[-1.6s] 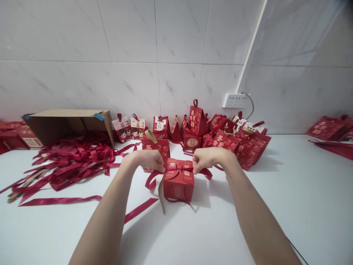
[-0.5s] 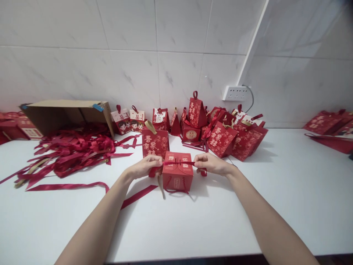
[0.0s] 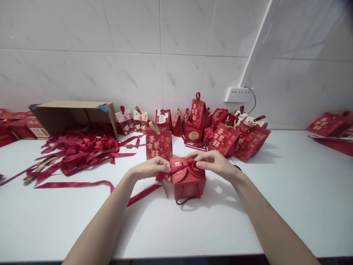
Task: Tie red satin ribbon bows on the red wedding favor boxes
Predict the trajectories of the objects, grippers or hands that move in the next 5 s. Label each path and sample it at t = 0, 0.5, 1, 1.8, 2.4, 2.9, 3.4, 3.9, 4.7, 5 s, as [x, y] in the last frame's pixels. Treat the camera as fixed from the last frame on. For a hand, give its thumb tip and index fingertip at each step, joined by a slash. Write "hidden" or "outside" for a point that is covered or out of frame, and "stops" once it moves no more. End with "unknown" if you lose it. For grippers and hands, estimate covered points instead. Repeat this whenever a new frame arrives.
red satin bow ribbon: [186, 166] [184, 164] [184, 161] [187, 159] [185, 158] [186, 160] [184, 161] [187, 163] stops
left hand: [174, 170]/[166, 175] [175, 168]/[164, 170] [179, 164]/[177, 163] [187, 155]/[187, 156] [184, 154]/[184, 155] [186, 154]/[188, 156] [185, 156]/[183, 157] [185, 163]/[184, 167] [191, 160]/[183, 159] [191, 161]/[184, 159]
right hand: [196, 165]/[195, 169] [187, 159]/[183, 160] [186, 160]/[182, 159] [188, 162]/[183, 160] [188, 160]/[187, 156] [187, 162]/[182, 162] [186, 161]/[191, 158] [189, 160]/[192, 159] [190, 159]/[192, 159] [191, 158]/[192, 159]

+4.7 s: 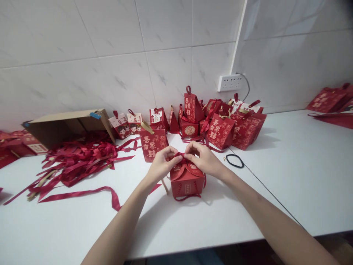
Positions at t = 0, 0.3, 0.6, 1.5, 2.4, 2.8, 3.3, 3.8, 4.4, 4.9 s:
red satin bow ribbon: [183, 158] [184, 157] [184, 159] [184, 158] [184, 159] [184, 160] [183, 159] [183, 161] [185, 163] [189, 160]
left hand: [185, 155]/[178, 156] [185, 156]/[179, 155] [185, 153]/[180, 156] [181, 156]/[180, 155] [180, 158]/[175, 163] [180, 164]/[175, 167] [178, 160]/[172, 161] [176, 163]/[171, 163] [174, 165]/[173, 168] [186, 161]/[185, 161]
right hand: [185, 154]/[187, 154] [186, 154]/[187, 154] [187, 154]/[187, 155] [190, 156]/[190, 159] [192, 158]/[201, 165] [188, 161]/[198, 165] [190, 163]/[201, 165] [191, 162]/[201, 164] [200, 164]/[207, 166] [194, 155]/[199, 159]

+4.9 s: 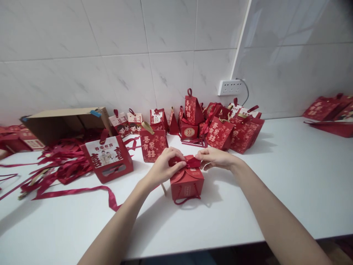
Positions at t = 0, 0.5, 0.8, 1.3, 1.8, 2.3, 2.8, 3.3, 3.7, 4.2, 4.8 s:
red square favor box with cord handle: [186, 180] [187, 181] [186, 180] [185, 180] [186, 180] [186, 179] [185, 178] [173, 165] [175, 172] [175, 163] [184, 149]
red satin bow ribbon: [189, 162] [189, 162] [186, 164] [182, 164] [183, 165] [183, 163] [183, 162] [175, 152] [178, 160] [175, 158] [183, 151]
left hand: [185, 163]/[185, 162] [184, 164]/[193, 162] [184, 163]/[186, 157] [169, 158]/[160, 173] [172, 171]/[163, 173] [172, 170]/[162, 173] [179, 189]/[176, 144] [172, 160]/[164, 140] [166, 180]/[171, 142] [160, 163]/[165, 135] [160, 141]/[163, 145]
right hand: [193, 157]/[198, 161] [185, 144]/[187, 146] [188, 143]/[192, 149] [190, 160]/[203, 164] [193, 161]/[200, 163] [197, 162]/[202, 165] [196, 165]/[191, 156] [196, 152]/[198, 155] [196, 142]/[185, 153] [191, 152]/[177, 158] [195, 142]/[193, 134]

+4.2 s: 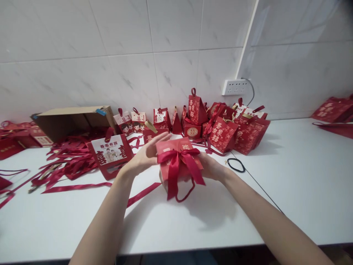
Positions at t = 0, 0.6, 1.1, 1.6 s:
red square favor box with cord handle: [178, 162] [187, 148] stops
red satin bow ribbon: [178, 157] [186, 151] [188, 154] [192, 156]
left hand: [163, 161]/[169, 133] [163, 140]/[166, 144] [179, 156]/[177, 158] [185, 163]/[181, 168]
right hand: [194, 152]/[180, 157] [199, 142]/[197, 134] stops

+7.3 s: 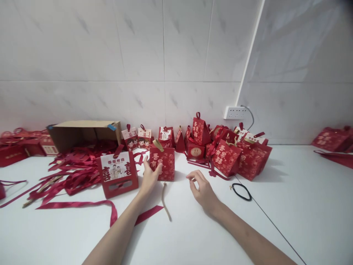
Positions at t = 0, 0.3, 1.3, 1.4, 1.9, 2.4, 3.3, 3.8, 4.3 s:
red triangular favor box with gold loop: hidden [172, 160] [185, 199] [185, 199] [186, 201] [187, 200] [192, 187] [197, 170] [194, 171]
right hand: [192, 181]/[186, 179] [201, 174]/[202, 164] [193, 186]/[195, 181] [192, 186]/[194, 182] [193, 182]/[194, 180] [191, 180]/[195, 181] [201, 174]/[200, 167] [214, 166]/[215, 159] [211, 167]/[209, 164]

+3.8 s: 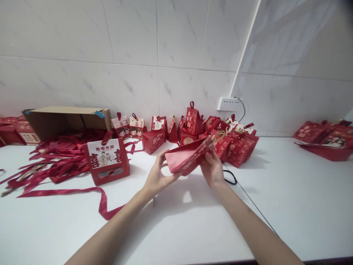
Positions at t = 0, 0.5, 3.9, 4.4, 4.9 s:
red triangular favor box with gold loop: [188, 157] [185, 157] hidden outside hidden
right hand: [204, 153]/[206, 147] [201, 154]/[200, 151] unknown

